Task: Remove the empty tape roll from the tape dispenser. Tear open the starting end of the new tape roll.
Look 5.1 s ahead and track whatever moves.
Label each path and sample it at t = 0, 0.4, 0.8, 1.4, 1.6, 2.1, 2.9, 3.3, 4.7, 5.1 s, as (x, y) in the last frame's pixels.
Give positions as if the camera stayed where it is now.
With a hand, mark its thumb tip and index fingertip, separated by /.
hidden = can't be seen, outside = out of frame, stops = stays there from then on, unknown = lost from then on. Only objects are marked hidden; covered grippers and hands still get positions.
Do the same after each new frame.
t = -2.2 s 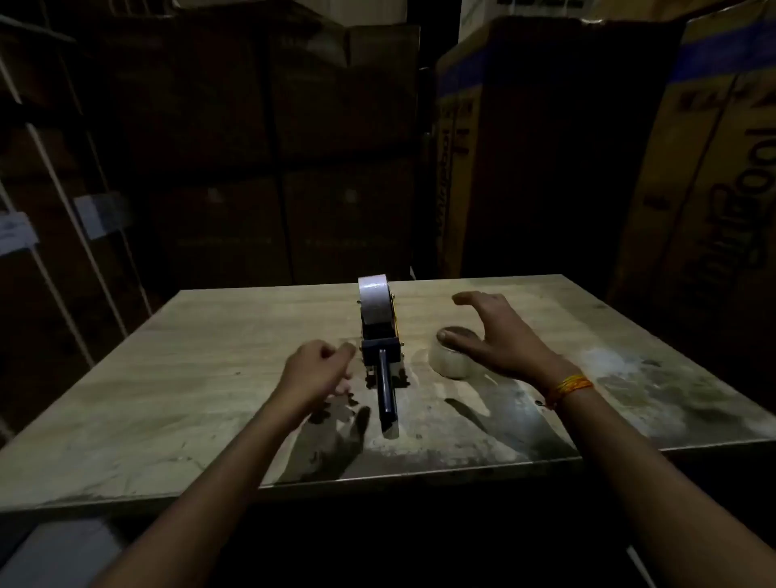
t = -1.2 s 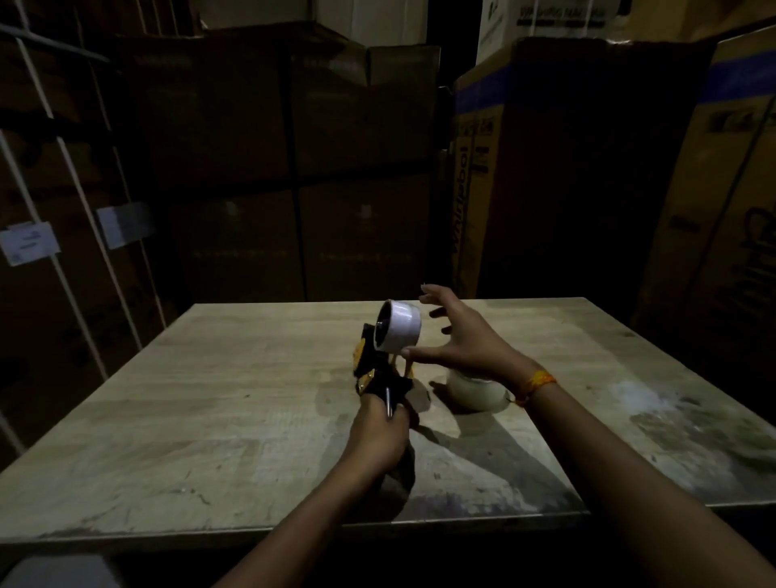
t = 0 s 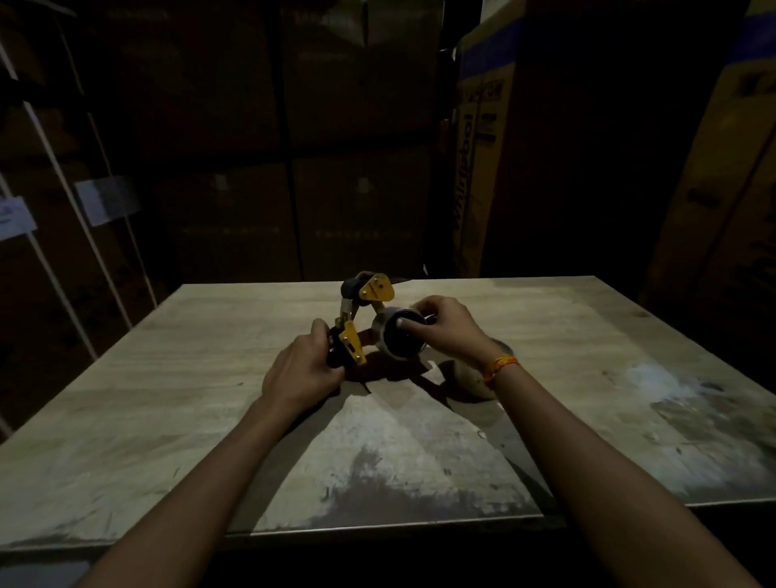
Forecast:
yellow and black tape dispenser: (361, 325) (359, 333) (359, 335) (361, 339) (361, 339) (350, 322) (356, 329) (355, 329) (358, 338) (363, 342)
empty cardboard tape core: (399, 332) (396, 347) (395, 353) (400, 355) (399, 355) (394, 335) (399, 344) (398, 343) (403, 343) (466, 359)
left hand: (342, 365)/(329, 344) (354, 369)/(321, 345) (335, 368)/(322, 339) (338, 367)/(324, 337) (339, 367)/(324, 337) (325, 367)/(317, 337) (332, 370)/(320, 333) (333, 365)/(320, 332) (339, 372)/(328, 344) (355, 369)/(325, 346)
right hand: (401, 323)/(411, 312) (402, 333)/(408, 332) (406, 338)/(411, 333) (415, 341)/(413, 326) (414, 340)/(414, 330) (401, 347)/(407, 350) (408, 354)/(420, 352) (417, 342)/(420, 333) (389, 367)/(406, 309) (442, 376)/(476, 325)

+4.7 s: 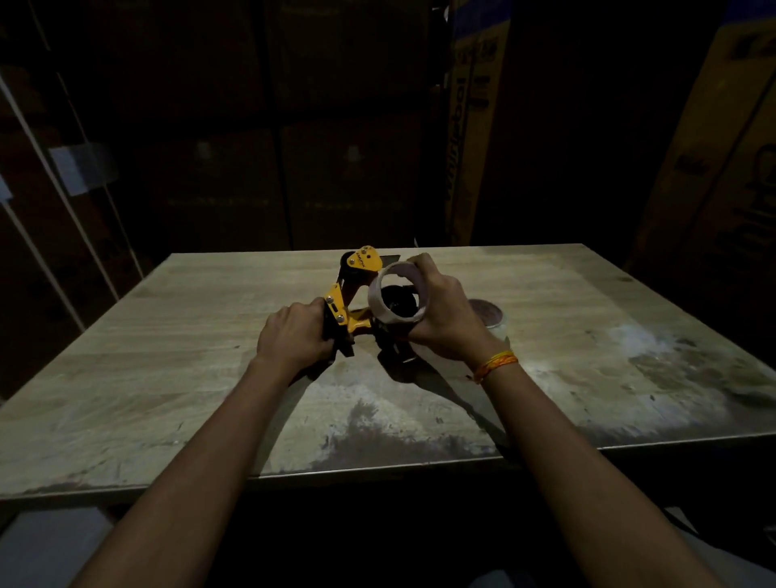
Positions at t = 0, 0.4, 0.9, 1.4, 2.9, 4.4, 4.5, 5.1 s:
yellow and black tape dispenser: (353, 301) (357, 304) (357, 304) (355, 302) (334, 296) stops
empty cardboard tape core: (399, 293) (458, 305) (538, 348) (528, 349) stops
clear tape roll: (486, 318) (486, 318) (486, 318) (471, 324) (404, 318) (400, 331) (400, 330) (406, 322)
left hand: (335, 334)/(323, 307) (350, 330)/(320, 309) (349, 327)/(318, 310) (348, 324)/(316, 318) (406, 331)/(394, 291) (385, 310)/(391, 315) (387, 315)/(392, 314) (397, 344)/(398, 312)
right hand: (383, 326)/(400, 270) (435, 332)/(467, 285) (505, 356)/(559, 335) (448, 339)/(489, 292) (413, 326)/(407, 306) (412, 306)/(425, 304) (413, 305)/(427, 300) (399, 323)/(412, 308)

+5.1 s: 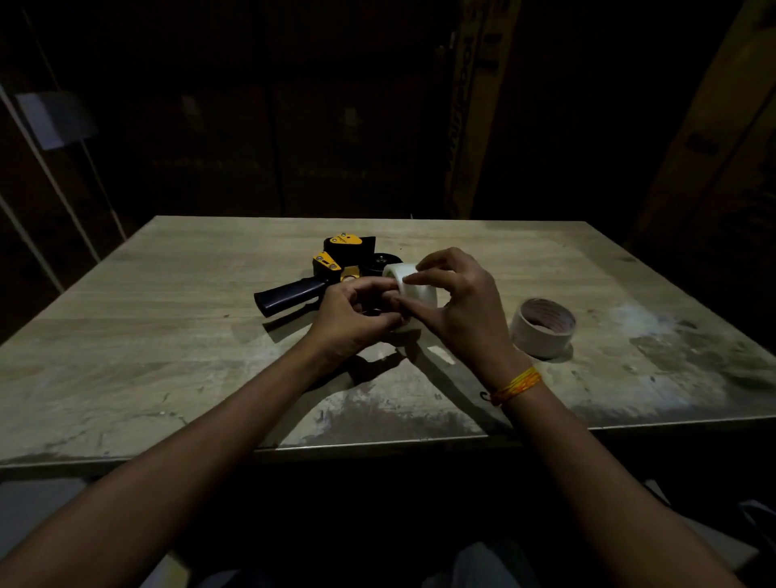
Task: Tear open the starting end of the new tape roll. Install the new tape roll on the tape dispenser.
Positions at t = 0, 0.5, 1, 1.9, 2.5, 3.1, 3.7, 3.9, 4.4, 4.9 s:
clear tape roll: (410, 295) (406, 295) (410, 301) (402, 310) (408, 310) (408, 312) (408, 314) (408, 311) (407, 306) (400, 269)
left hand: (396, 318)/(398, 285) (395, 313)/(394, 281) (393, 318)/(399, 285) (386, 287)/(390, 295) (395, 311)/(392, 302) (398, 309)/(391, 305) (405, 303)/(395, 278) (398, 299)/(397, 287) (375, 287)/(378, 287) (351, 239)/(358, 240)
right hand: (400, 296)/(413, 280) (405, 281)/(412, 276) (408, 283)/(413, 276) (411, 305)/(420, 268) (427, 299)/(416, 304) (415, 285)/(408, 301) (414, 290)/(403, 306) (414, 290)/(404, 303) (395, 297)/(406, 308) (388, 263)/(404, 267)

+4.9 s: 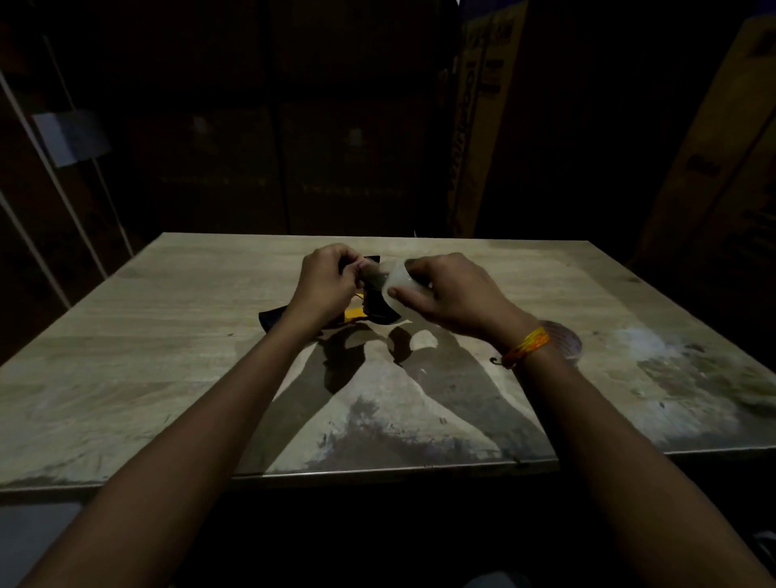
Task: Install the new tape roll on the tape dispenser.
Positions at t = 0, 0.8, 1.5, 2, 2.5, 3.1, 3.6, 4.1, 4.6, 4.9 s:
yellow and black tape dispenser: (352, 308) (337, 284) (335, 279) (334, 283) (332, 284) (335, 283) (333, 305) (335, 309) (330, 313) (337, 314)
clear tape roll: (405, 290) (378, 280) (379, 283) (370, 281) (366, 292) (359, 285) (360, 295) stops
left hand: (357, 259)/(363, 260) (342, 263)/(339, 263) (343, 264)/(334, 265) (344, 263)/(338, 266) (335, 256)/(333, 260) (334, 288)/(319, 323) (344, 323)/(324, 355) (312, 325)/(328, 296) (328, 306)/(309, 331) (358, 355)/(355, 360)
right hand: (393, 284)/(409, 288) (365, 278)/(386, 280) (367, 309)/(379, 265) (345, 287)/(371, 253) (348, 294)/(368, 265) (347, 288)/(352, 282) (343, 297)/(349, 294) stops

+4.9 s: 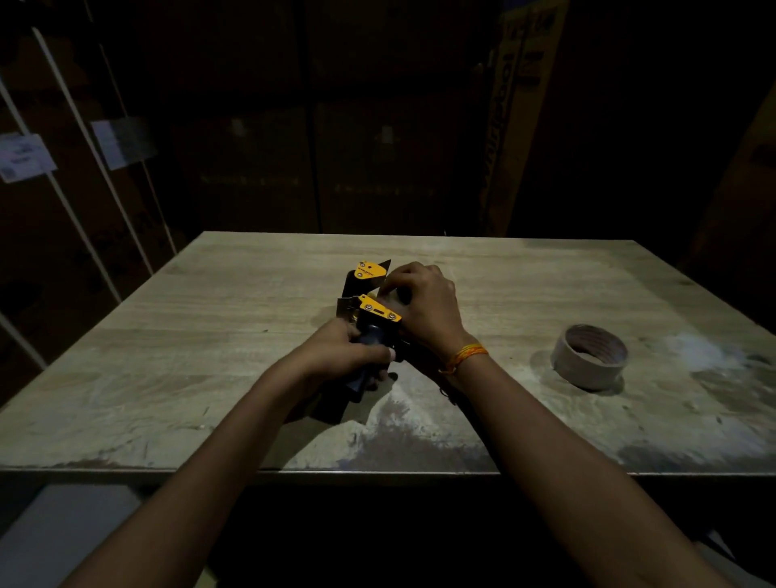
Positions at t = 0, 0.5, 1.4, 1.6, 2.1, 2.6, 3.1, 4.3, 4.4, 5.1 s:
yellow and black tape dispenser: (375, 315) (384, 294) (397, 287) (398, 284) (407, 280) (400, 287) (395, 291) (401, 279) stops
clear tape roll: (393, 297) (411, 276) (412, 275) (407, 271) (410, 265) (402, 270) (398, 273) (403, 264) stops
left hand: (389, 355)/(387, 360) (391, 341)/(386, 319) (404, 314)/(407, 334) (408, 311)/(409, 330) (412, 313)/(400, 322) (406, 314)/(394, 317) (402, 319)/(386, 320) (399, 317)/(391, 317) stops
right hand: (375, 296)/(382, 295) (391, 275)/(397, 267) (408, 280)/(411, 272) (408, 277)/(411, 270) (420, 269)/(419, 264) (411, 262)/(413, 255) (413, 252)/(413, 244) (427, 173)/(430, 167) (426, 172)/(429, 167) (420, 193)/(421, 195)

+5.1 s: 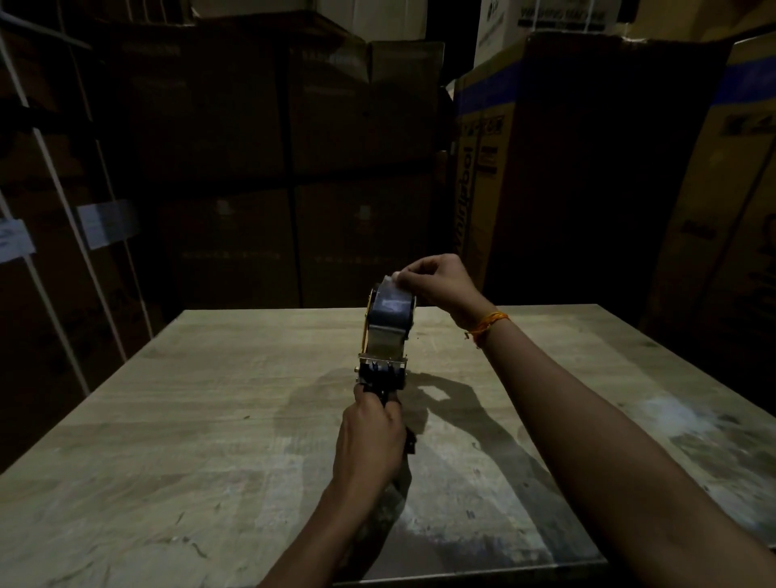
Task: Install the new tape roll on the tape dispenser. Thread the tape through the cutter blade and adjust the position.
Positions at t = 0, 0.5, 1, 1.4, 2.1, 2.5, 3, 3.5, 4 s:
yellow and black tape dispenser: (384, 356) (389, 357) (392, 359) (373, 364) (374, 362) (379, 365) (369, 365) (383, 363) (387, 377)
clear tape roll: (387, 342) (390, 344) (393, 346) (374, 349) (376, 348) (381, 353) (386, 346) (411, 335) (407, 350)
left hand: (386, 393)/(380, 395) (389, 392)/(384, 394) (393, 395)/(383, 394) (379, 390)/(372, 403) (382, 396)/(369, 402) (386, 394)/(370, 402) (382, 388)/(383, 399) (392, 368)/(400, 405) (400, 377)/(404, 414)
right hand: (399, 275)/(400, 276) (398, 290)/(404, 297) (390, 286)/(391, 288) (419, 292)/(414, 299) (381, 368)/(395, 374) (390, 344)/(401, 381) (390, 367)/(404, 369) (399, 373)/(410, 370) (409, 376)/(412, 378)

